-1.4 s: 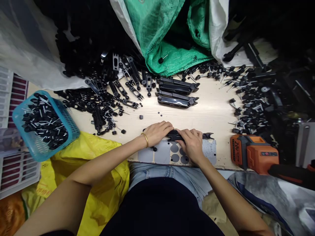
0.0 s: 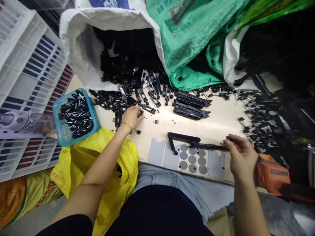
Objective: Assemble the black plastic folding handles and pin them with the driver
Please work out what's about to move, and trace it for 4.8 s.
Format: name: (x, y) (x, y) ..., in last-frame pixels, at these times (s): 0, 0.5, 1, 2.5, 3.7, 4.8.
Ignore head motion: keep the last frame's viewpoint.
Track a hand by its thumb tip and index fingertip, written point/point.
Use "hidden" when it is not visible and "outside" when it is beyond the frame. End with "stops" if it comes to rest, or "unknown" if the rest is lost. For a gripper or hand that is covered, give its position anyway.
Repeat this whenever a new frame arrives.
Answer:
black forked plastic arm: (213, 147) (213, 147) (217, 150) (211, 160) (224, 135) (222, 131)
black folding handle body: (184, 138) (184, 138) (182, 139) (178, 139) (189, 152) (186, 143)
black-headed metal pin: (228, 139) (206, 139) hidden hidden hidden hidden
black-headed metal pin: (142, 115) (147, 120) (167, 133) hidden hidden hidden
left hand: (140, 114)/(140, 111) (146, 120)/(149, 117) (164, 133)/(166, 133) (171, 146)/(167, 128) (195, 164)/(192, 156) (184, 156)/(185, 136)
right hand: (223, 140)/(229, 135) (206, 141)/(207, 137) (200, 144)/(196, 138) (179, 141)/(170, 129) (214, 137)/(205, 145) (217, 136)/(212, 134)

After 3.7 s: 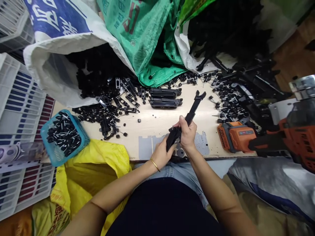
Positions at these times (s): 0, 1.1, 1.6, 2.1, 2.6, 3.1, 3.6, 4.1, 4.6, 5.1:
black forked plastic arm: (192, 112) (189, 109) (171, 180) (177, 139) (174, 109) (166, 105) stops
black folding handle body: (172, 138) (168, 131) (151, 175) (162, 147) (170, 114) (164, 109) stops
black folding handle body: hidden hidden hidden hidden hidden (181, 127) (187, 135) (176, 130) stops
short black plastic link: hidden hidden hidden hidden hidden hidden (111, 103) (163, 129) (167, 127) (169, 127)
left hand: (176, 145)/(174, 140) (167, 142)/(163, 123) (155, 182)/(155, 171) (165, 143)/(166, 123) (179, 118)/(181, 98) (129, 99)/(126, 95) (112, 104)/(110, 101) (164, 131)/(165, 125) (168, 128)/(168, 124) (169, 125)/(169, 122)
right hand: (181, 116)/(179, 125) (182, 114)/(182, 115) (165, 181)/(177, 179) (161, 120)/(156, 116) (161, 61)/(163, 58) (188, 121)/(182, 122) (188, 127)/(192, 122) (176, 132)/(177, 125) (173, 131)/(173, 123) (173, 131)/(173, 123)

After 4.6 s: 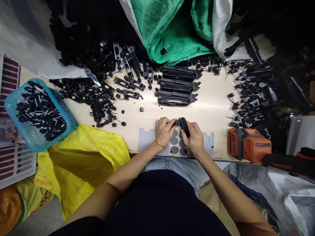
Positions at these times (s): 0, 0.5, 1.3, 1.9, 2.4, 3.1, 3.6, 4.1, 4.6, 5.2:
black folding handle body: (185, 128) (185, 128) (185, 127) (185, 128) (179, 134) (172, 129) (177, 129) (179, 141) (179, 144) (175, 141)
short black plastic link: (175, 123) (177, 123) (179, 124) (179, 123) (171, 129) (159, 137) (172, 153) (178, 170) (179, 175) (175, 170)
black forked plastic arm: hidden hidden hidden hidden hidden (211, 119) (217, 119) (214, 124) (207, 126) (206, 126)
left hand: (176, 124)/(176, 119) (177, 122)/(177, 118) (181, 120)/(182, 116) (181, 121)/(184, 116) (167, 127)/(171, 119) (160, 130)/(161, 120) (179, 134)/(178, 129) (181, 146)/(180, 140) (180, 149)/(178, 144) (176, 148)/(173, 142)
right hand: (182, 129)/(183, 120) (182, 130)/(182, 120) (184, 130)/(184, 117) (183, 130)/(183, 119) (244, 82)/(249, 76) (208, 132)/(199, 127) (206, 124)/(201, 128) (205, 130)/(191, 131) (201, 130)/(187, 134) (201, 131)/(187, 132)

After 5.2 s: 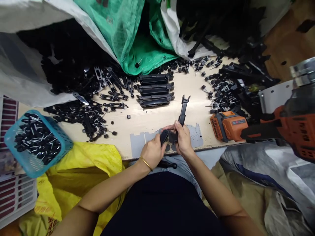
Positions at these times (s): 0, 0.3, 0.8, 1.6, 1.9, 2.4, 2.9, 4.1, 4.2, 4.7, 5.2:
black folding handle body: (163, 138) (164, 140) (163, 141) (163, 142) (161, 141) (162, 146) (160, 148) (157, 148) (157, 148) (161, 145) (163, 146)
short black plastic link: (168, 165) (168, 168) (166, 169) (172, 166) (172, 164) (169, 171) (175, 171) (154, 164) (156, 167) (173, 176) (176, 175)
left hand: (165, 144)/(162, 139) (164, 147)/(161, 141) (164, 147)/(161, 141) (167, 148)/(167, 146) (166, 147)/(166, 145) (167, 150)/(166, 148) (166, 152)/(166, 148) (163, 149)/(167, 145) (164, 150)/(167, 146) (167, 157)/(168, 152) (167, 156)/(169, 152)
right hand: (178, 121)/(170, 126) (176, 125)/(169, 130) (172, 124)/(166, 130) (172, 120)/(167, 127) (173, 122)/(167, 127) (170, 129)/(167, 136) (167, 125)/(164, 134) (178, 118)/(171, 128) (177, 118)/(169, 126) (170, 126)/(159, 130) (169, 128)/(161, 133)

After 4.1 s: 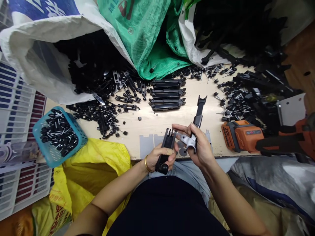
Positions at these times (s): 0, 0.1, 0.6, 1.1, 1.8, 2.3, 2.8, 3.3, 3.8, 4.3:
black folding handle body: (166, 151) (166, 151) (170, 148) (171, 149) (173, 149) (174, 146) (176, 147) (176, 148) (179, 151) (178, 152)
short black plastic link: (163, 167) (165, 169) (181, 181) (184, 179) (192, 175) (190, 171) (194, 173) (184, 175) (182, 178) (173, 168)
black forked plastic arm: (198, 120) (198, 120) (190, 126) (191, 127) (193, 124) (193, 121) (191, 117) (189, 119) (190, 124) (197, 126)
left hand: (173, 152)/(177, 149) (174, 154)/(177, 150) (175, 160)/(177, 156) (175, 160)/(177, 156) (182, 156)/(181, 150) (180, 153)/(182, 145) (182, 155)/(182, 147) (179, 158)/(183, 150) (175, 163)/(180, 155) (177, 162)/(181, 152)
right hand: (190, 123)/(183, 133) (190, 123)/(180, 131) (182, 130)/(170, 134) (181, 132)/(172, 136) (184, 131)/(173, 137) (184, 127)/(175, 135) (182, 124)/(175, 134) (181, 124)/(178, 136) (183, 128)/(185, 139) (189, 129)/(186, 140)

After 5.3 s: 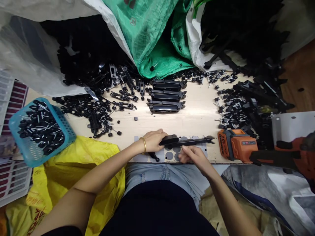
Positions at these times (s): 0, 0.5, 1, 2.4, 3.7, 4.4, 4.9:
black folding handle body: (166, 140) (169, 134) (169, 134) (168, 132) (167, 128) stops
short black plastic link: (153, 155) (153, 150) (151, 148) hidden (157, 136) stops
black forked plastic arm: (194, 142) (195, 136) (195, 134) (196, 128) (190, 134) (202, 135) (203, 139)
black-headed metal pin: hidden hidden hidden hidden (193, 120) (184, 129) hidden
black-headed metal pin: hidden hidden hidden hidden (121, 108) (126, 112) (150, 119)
left hand: (163, 147)/(167, 142) (166, 137)/(169, 129) (163, 132)/(169, 128) (173, 140)/(170, 130) (122, 112)/(122, 106) (128, 114)/(128, 107) (152, 121)/(149, 117)
right hand: (182, 147)/(184, 155) (173, 138)/(172, 129) (174, 137)/(173, 129) (175, 135)/(174, 128) (194, 121)/(193, 117) (182, 131)/(183, 131) (181, 134)/(183, 130)

